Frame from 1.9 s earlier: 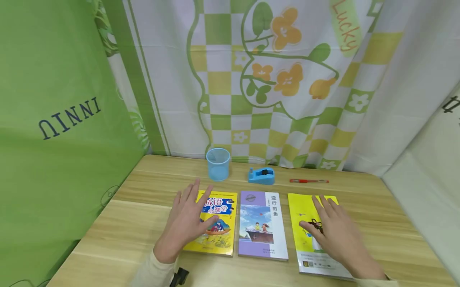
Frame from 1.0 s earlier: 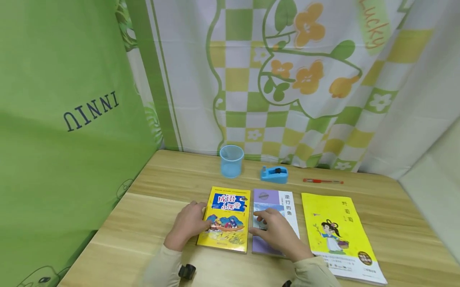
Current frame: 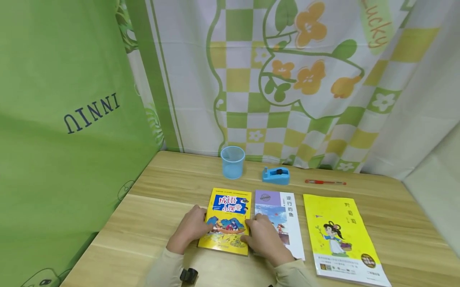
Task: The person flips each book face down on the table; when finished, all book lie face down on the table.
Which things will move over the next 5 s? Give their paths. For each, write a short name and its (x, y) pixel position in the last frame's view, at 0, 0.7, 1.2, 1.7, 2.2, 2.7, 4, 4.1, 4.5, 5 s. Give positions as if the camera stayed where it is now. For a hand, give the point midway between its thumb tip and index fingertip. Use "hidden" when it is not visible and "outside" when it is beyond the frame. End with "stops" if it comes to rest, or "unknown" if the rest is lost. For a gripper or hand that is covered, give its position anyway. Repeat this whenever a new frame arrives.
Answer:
small golden-yellow book with blue title panel: (228, 220) (228, 220) (225, 216) (223, 212) (226, 212) (227, 212) (228, 211) (228, 211) (233, 212) (239, 214)
left hand: (215, 222) (218, 219) (214, 207) (216, 198) (229, 197) (231, 197) (234, 198) (233, 198) (235, 200) (242, 204)
right hand: (246, 229) (245, 229) (241, 227) (235, 225) (229, 222) (233, 215) (234, 188) (233, 188) (238, 189) (244, 190)

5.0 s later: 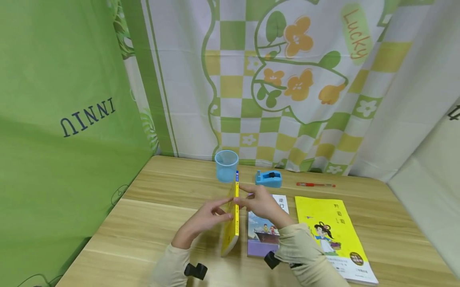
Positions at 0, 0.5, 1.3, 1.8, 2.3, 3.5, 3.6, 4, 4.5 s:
small golden-yellow book with blue title panel: (233, 215) (239, 216) (229, 218) (221, 218) stops
left hand: (236, 206) (238, 212) (227, 213) (215, 214) (213, 214) (216, 211) (219, 209) (236, 210) (256, 213)
right hand: (238, 191) (248, 194) (249, 204) (243, 209) (242, 218) (250, 209) (255, 209) (280, 210) (292, 214)

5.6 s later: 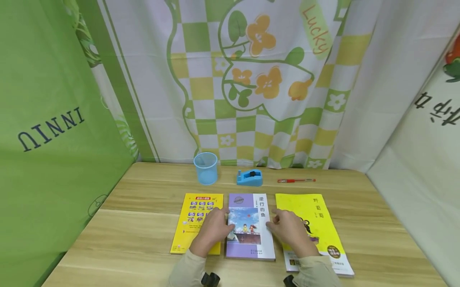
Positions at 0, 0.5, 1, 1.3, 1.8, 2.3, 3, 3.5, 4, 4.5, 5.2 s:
left hand: (235, 218) (236, 224) (236, 224) (236, 226) (237, 224) (239, 217) (237, 202) (245, 203) (246, 203) (248, 204) (250, 204)
right hand: (272, 216) (270, 228) (268, 227) (268, 226) (269, 228) (267, 227) (256, 225) (251, 223) (253, 209) stops

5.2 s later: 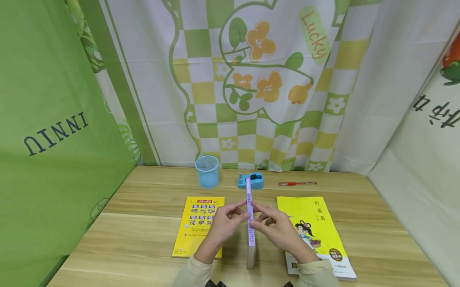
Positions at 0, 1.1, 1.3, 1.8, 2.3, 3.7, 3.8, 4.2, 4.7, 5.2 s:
purple book: (251, 222) (265, 226) (264, 227) (256, 227) (251, 229) stops
left hand: (251, 207) (268, 225) (266, 226) (260, 228) (254, 230) (254, 228) (255, 226) (267, 219) (289, 220) (295, 221)
right hand: (253, 211) (279, 217) (280, 220) (275, 225) (272, 230) (270, 225) (270, 221) (273, 211) (306, 213) (327, 217)

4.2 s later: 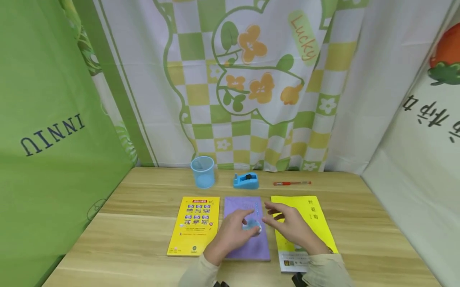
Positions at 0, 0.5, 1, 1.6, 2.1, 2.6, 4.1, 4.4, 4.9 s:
large lemon-yellow book with girl illustration and white band: (304, 232) (304, 232) (304, 232) (304, 232) (303, 233) (305, 231) (296, 226) stops
left hand: (259, 218) (282, 218) (288, 220) (283, 223) (286, 223) (284, 218) (293, 207) stops
right hand: (266, 210) (299, 211) (319, 216) (318, 219) (314, 223) (311, 220) (299, 209) stops

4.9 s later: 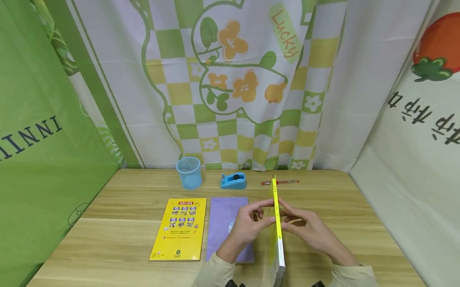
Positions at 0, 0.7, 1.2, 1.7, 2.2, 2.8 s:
large lemon-yellow book with girl illustration and white band: (277, 229) (280, 230) (289, 234) (294, 234) (290, 231) (287, 232)
left hand: (277, 209) (282, 213) (290, 224) (292, 231) (278, 231) (268, 226)
right hand: (282, 210) (287, 209) (299, 213) (313, 220) (314, 223) (313, 228)

